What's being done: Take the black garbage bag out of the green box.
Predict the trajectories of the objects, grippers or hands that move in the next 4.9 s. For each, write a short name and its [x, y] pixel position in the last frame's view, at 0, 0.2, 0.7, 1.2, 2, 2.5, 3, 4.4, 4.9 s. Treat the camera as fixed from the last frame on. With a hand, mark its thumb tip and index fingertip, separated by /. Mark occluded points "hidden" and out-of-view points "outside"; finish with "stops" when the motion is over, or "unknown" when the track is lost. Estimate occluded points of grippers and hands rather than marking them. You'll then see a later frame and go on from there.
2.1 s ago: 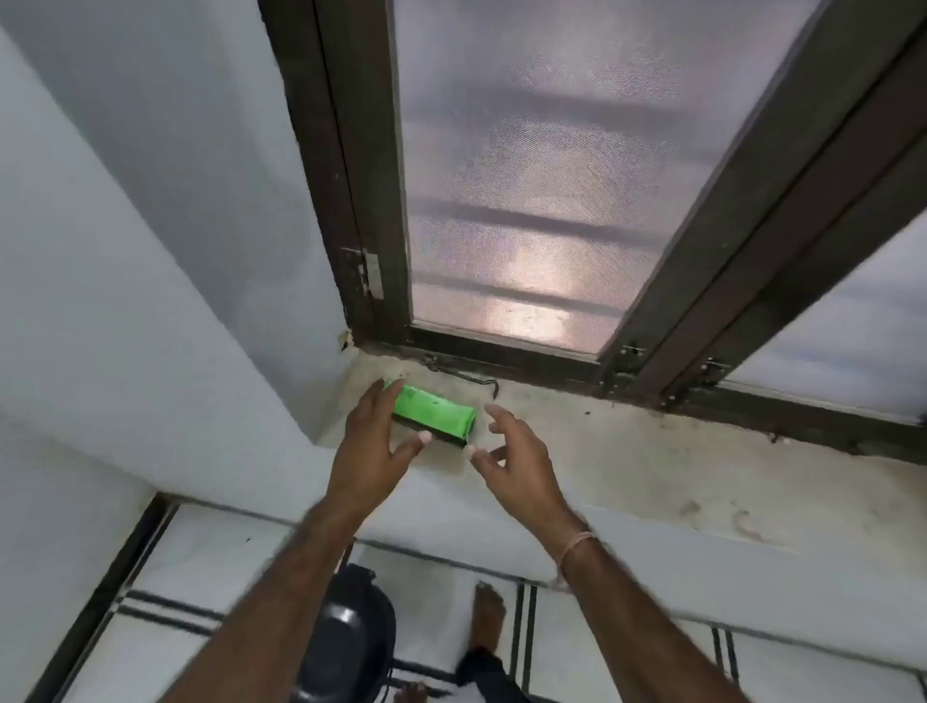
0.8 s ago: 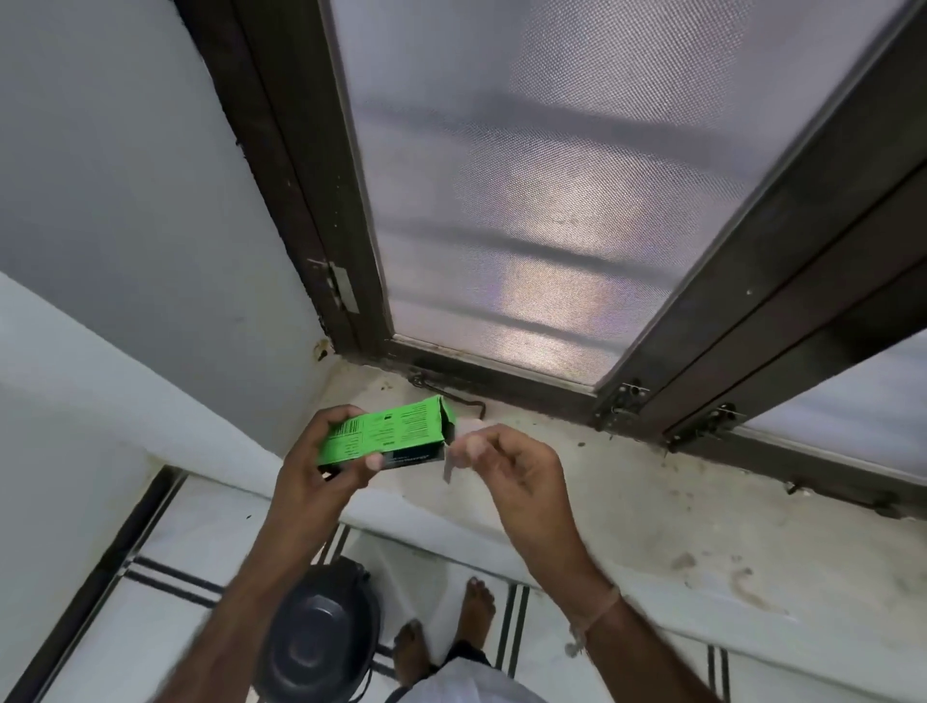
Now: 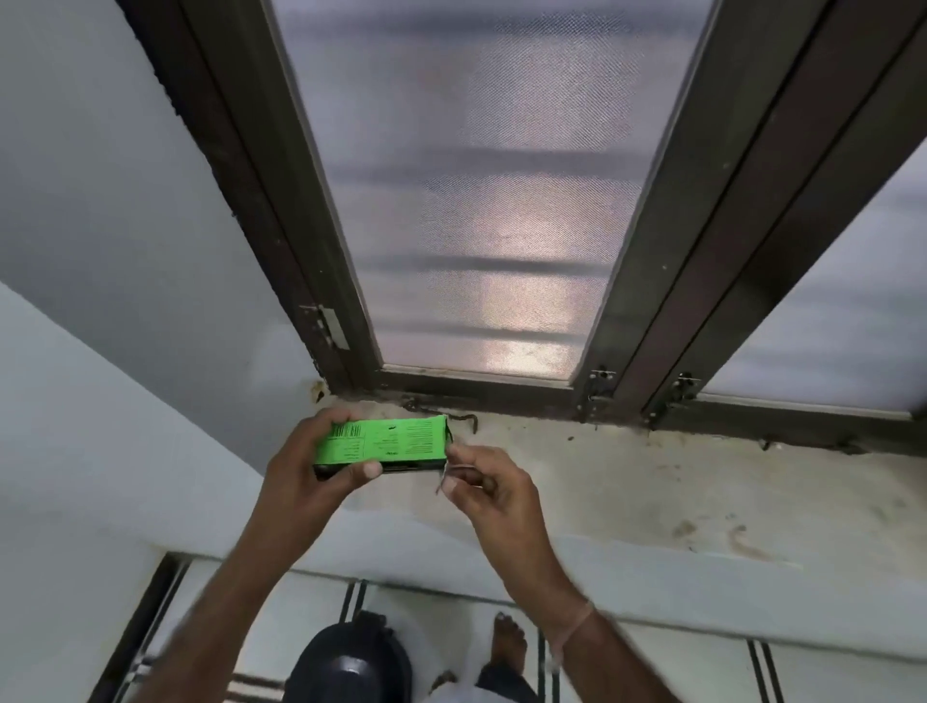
green cardboard box: [381, 444] [387, 447] [394, 401] [406, 453] stops
roll of black garbage bags: hidden hidden [473, 443] [504, 465] [459, 505] [479, 501] [471, 525] [486, 545] [482, 544]
black garbage bag: hidden hidden hidden hidden hidden [525, 490] [514, 497] [532, 510] [539, 522]
left hand: [380, 469]/[364, 420] [391, 470]/[370, 423] [392, 425]/[386, 368] [395, 482]/[385, 422] [441, 483]/[458, 468] [471, 454]/[512, 460] [460, 467]/[485, 466] [460, 469]/[500, 477] [448, 477]/[501, 478]
right hand: [446, 483]/[445, 448] [453, 477]/[463, 422] [463, 450]/[462, 422] [511, 480]/[520, 468] [456, 476]/[454, 486] [545, 446]/[537, 445] [520, 444]/[510, 453] [525, 454]/[525, 481] [510, 475]/[526, 499]

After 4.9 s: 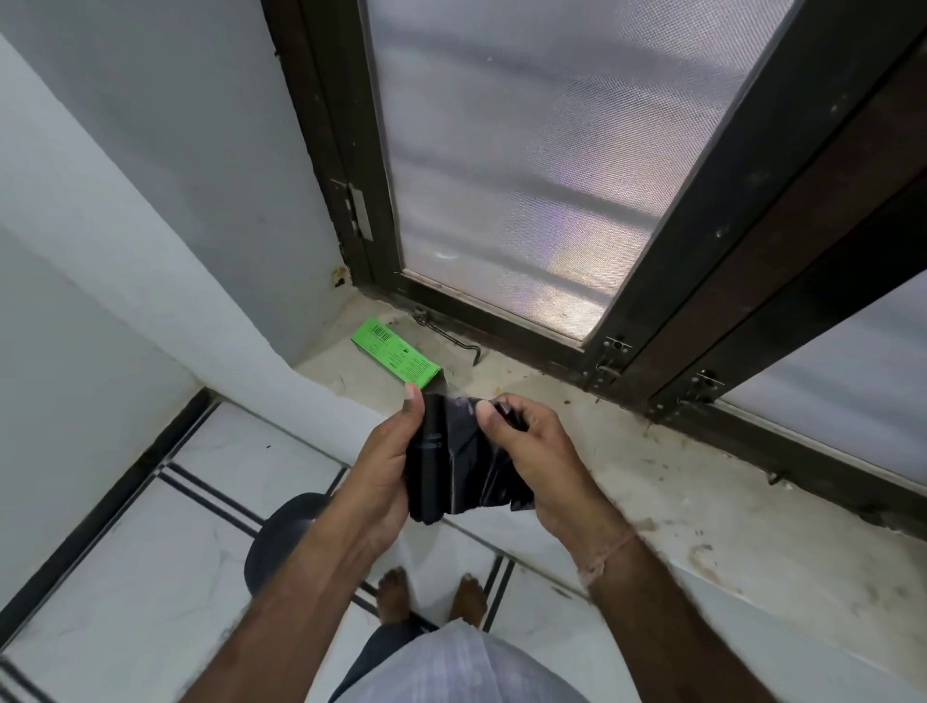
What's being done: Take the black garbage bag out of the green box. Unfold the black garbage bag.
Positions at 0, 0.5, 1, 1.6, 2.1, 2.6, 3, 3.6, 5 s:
green cardboard box: [395, 355] [395, 355] [395, 355] [395, 355] [395, 355] [395, 355] [395, 355] [395, 355] [406, 398]
roll of black garbage bags: [426, 458] [417, 461] [390, 461] [354, 463] [348, 473] [325, 446] [314, 426] [413, 427] [462, 421]
black garbage bag: [487, 458] [476, 462] [451, 457] [413, 459] [399, 469] [429, 459] [464, 477] [413, 521] [475, 505]
left hand: [415, 387]/[468, 406] [406, 389]/[456, 408] [383, 387]/[427, 405] [379, 397]/[394, 402] [379, 408]/[384, 412] [330, 380]/[328, 387] [314, 364]/[314, 372] [375, 362]/[399, 386] [405, 420]/[408, 378]
right hand: [475, 406]/[481, 432] [455, 405]/[449, 412] [457, 405]/[452, 412] [405, 407]/[406, 408] [400, 408]/[391, 414] [454, 403]/[441, 406] [481, 398]/[462, 402] [418, 433]/[421, 414] [480, 420]/[477, 418]

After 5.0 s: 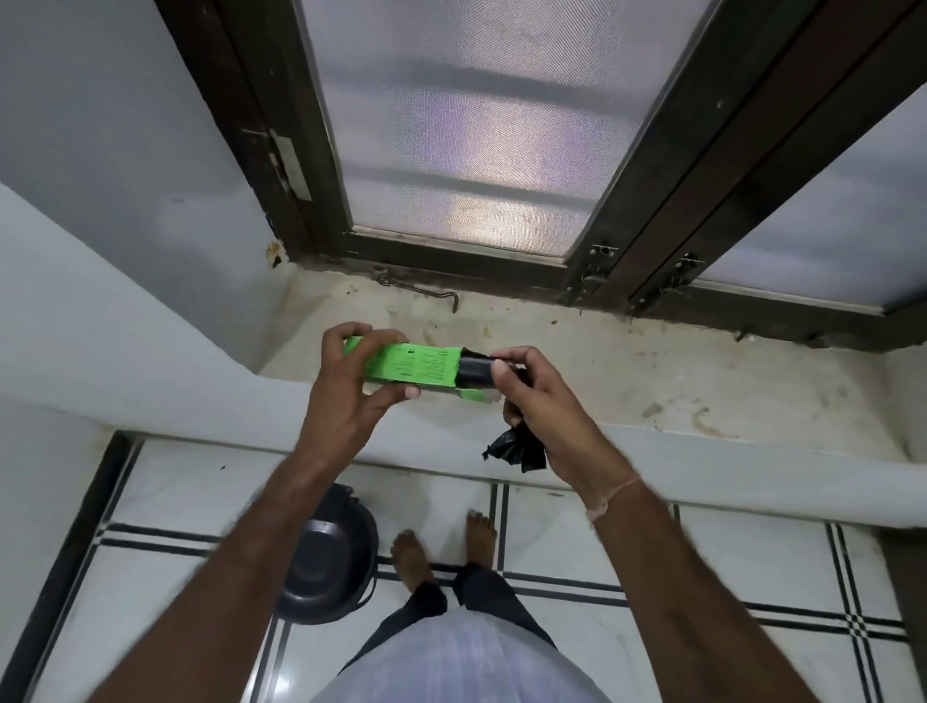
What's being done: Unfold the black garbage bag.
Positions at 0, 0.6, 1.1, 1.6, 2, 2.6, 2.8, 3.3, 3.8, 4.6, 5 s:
green cardboard box: [408, 365] [413, 372] [407, 374] [402, 377] [403, 378] [382, 341] stops
black garbage bag: [519, 445] [505, 430] [513, 434] [509, 428] [502, 430] [454, 412] [460, 424] [447, 527] outside outside outside
left hand: [416, 388]/[403, 344] [418, 395]/[402, 351] [407, 399]/[394, 352] [409, 401]/[398, 351] [412, 401]/[400, 353] [374, 367]/[374, 317] [384, 368]/[354, 318] [461, 501]/[463, 506] outside outside outside
right hand: [497, 364]/[490, 362] [468, 374]/[477, 348] [475, 375]/[469, 343] [461, 381]/[469, 387] [462, 369]/[465, 383] [433, 365]/[432, 343] [451, 362]/[447, 362] [455, 446]/[413, 487] outside outside outside

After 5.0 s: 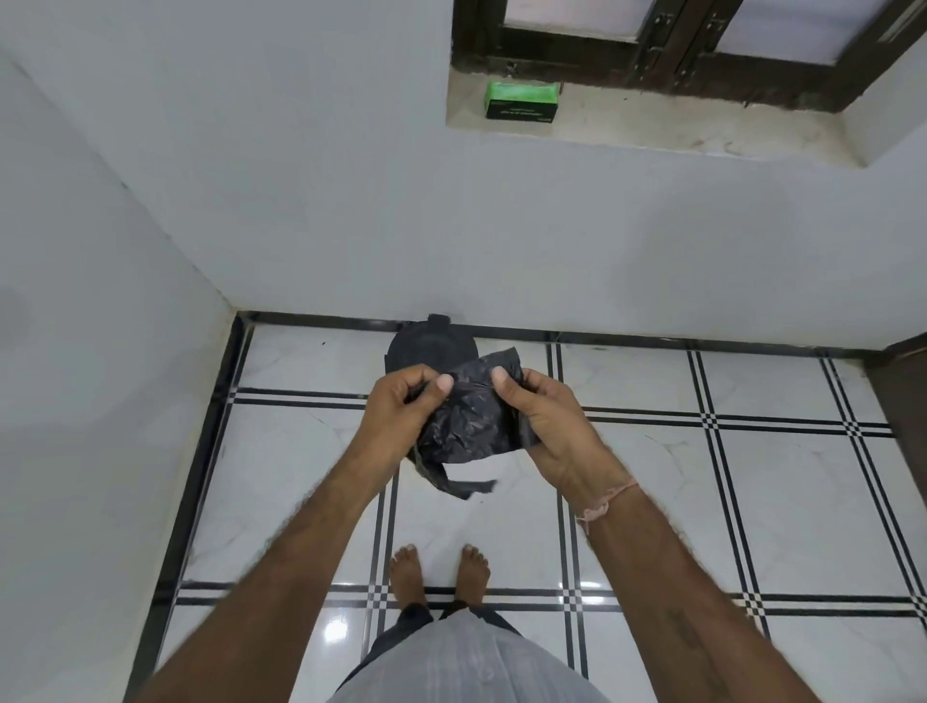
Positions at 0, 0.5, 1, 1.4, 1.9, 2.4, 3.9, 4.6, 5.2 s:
black garbage bag: [468, 417] [453, 435] [467, 500] [462, 450] [461, 465] [455, 453] [453, 408] [451, 399] [434, 387]
left hand: [450, 377]/[448, 401] [443, 369]/[452, 390] [490, 392]/[484, 391] [459, 380]/[472, 396] [460, 386]/[475, 403] [392, 399]/[424, 404] [363, 392]/[399, 400] [362, 406]/[391, 414] [296, 387]/[331, 391]
right hand: [489, 377]/[483, 380] [473, 405]/[463, 408] [476, 377]/[467, 392] [480, 390]/[481, 404] [470, 402]/[466, 394] [508, 389]/[498, 402] [526, 365]/[504, 373] [536, 326]/[525, 316] [544, 318]/[534, 303]

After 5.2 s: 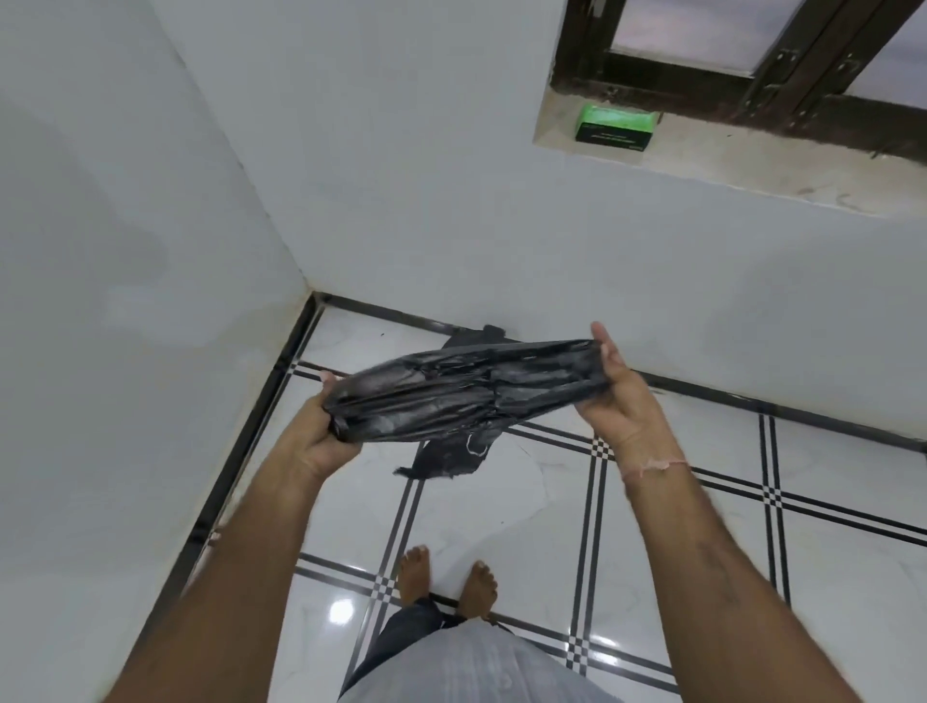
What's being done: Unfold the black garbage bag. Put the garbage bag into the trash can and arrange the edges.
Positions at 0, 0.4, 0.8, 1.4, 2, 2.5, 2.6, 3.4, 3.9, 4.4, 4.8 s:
black garbage bag: [466, 394] [468, 416] [452, 396] [445, 396] [393, 298] [414, 253] [429, 257] [465, 350] [475, 366] stops
left hand: [339, 368]/[368, 377] [324, 393]/[367, 406] [334, 322]/[373, 323] [340, 381]/[358, 389] [280, 253]/[295, 245] [316, 219]/[350, 214] [338, 226]/[370, 223] [433, 325]/[446, 330] [426, 343]/[434, 355] [434, 356]/[429, 356] [480, 355]/[476, 360]
right hand: [593, 347]/[584, 329] [595, 354]/[579, 350] [532, 316]/[497, 350] [591, 302]/[540, 322] [529, 249]/[497, 265] [507, 220]/[491, 235] [517, 225]/[502, 238] [510, 331]/[490, 337] [528, 351]/[520, 353] [522, 355]/[516, 360] [515, 350]/[508, 354]

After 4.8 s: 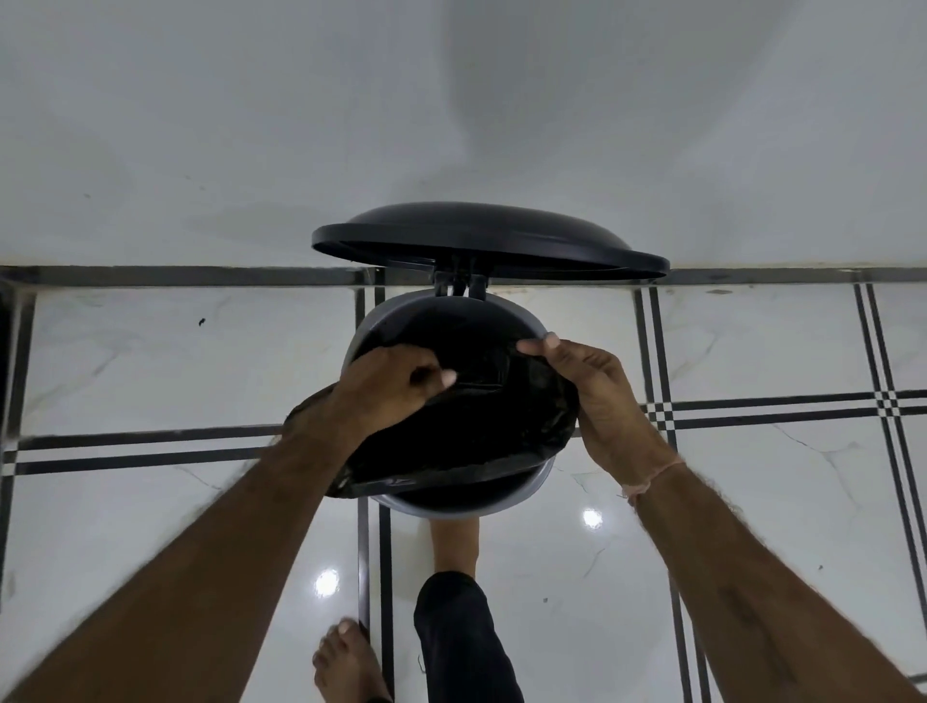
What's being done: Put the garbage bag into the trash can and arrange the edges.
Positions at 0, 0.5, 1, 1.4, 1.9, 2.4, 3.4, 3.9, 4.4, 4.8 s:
black garbage bag: [449, 423] [437, 396] [439, 380] [445, 383] [448, 388] [447, 386] [445, 401] [439, 409] [450, 395] [444, 395]
left hand: [452, 371]/[443, 385] [388, 296]/[384, 318] [387, 284]/[381, 306] [333, 379]/[337, 368] [341, 418]/[343, 432] [337, 437]/[347, 454] [350, 473]/[360, 481] [360, 485]/[372, 489] [372, 464]/[382, 468] [345, 445]/[357, 453]
right hand: [550, 344]/[524, 350] [529, 327]/[519, 313] [539, 316]/[526, 331] [565, 393]/[561, 401] [565, 430]/[565, 429] [574, 427]/[554, 436] [494, 500]/[474, 498] [468, 524]/[455, 526] [486, 504]/[473, 497] [499, 482]/[493, 487]

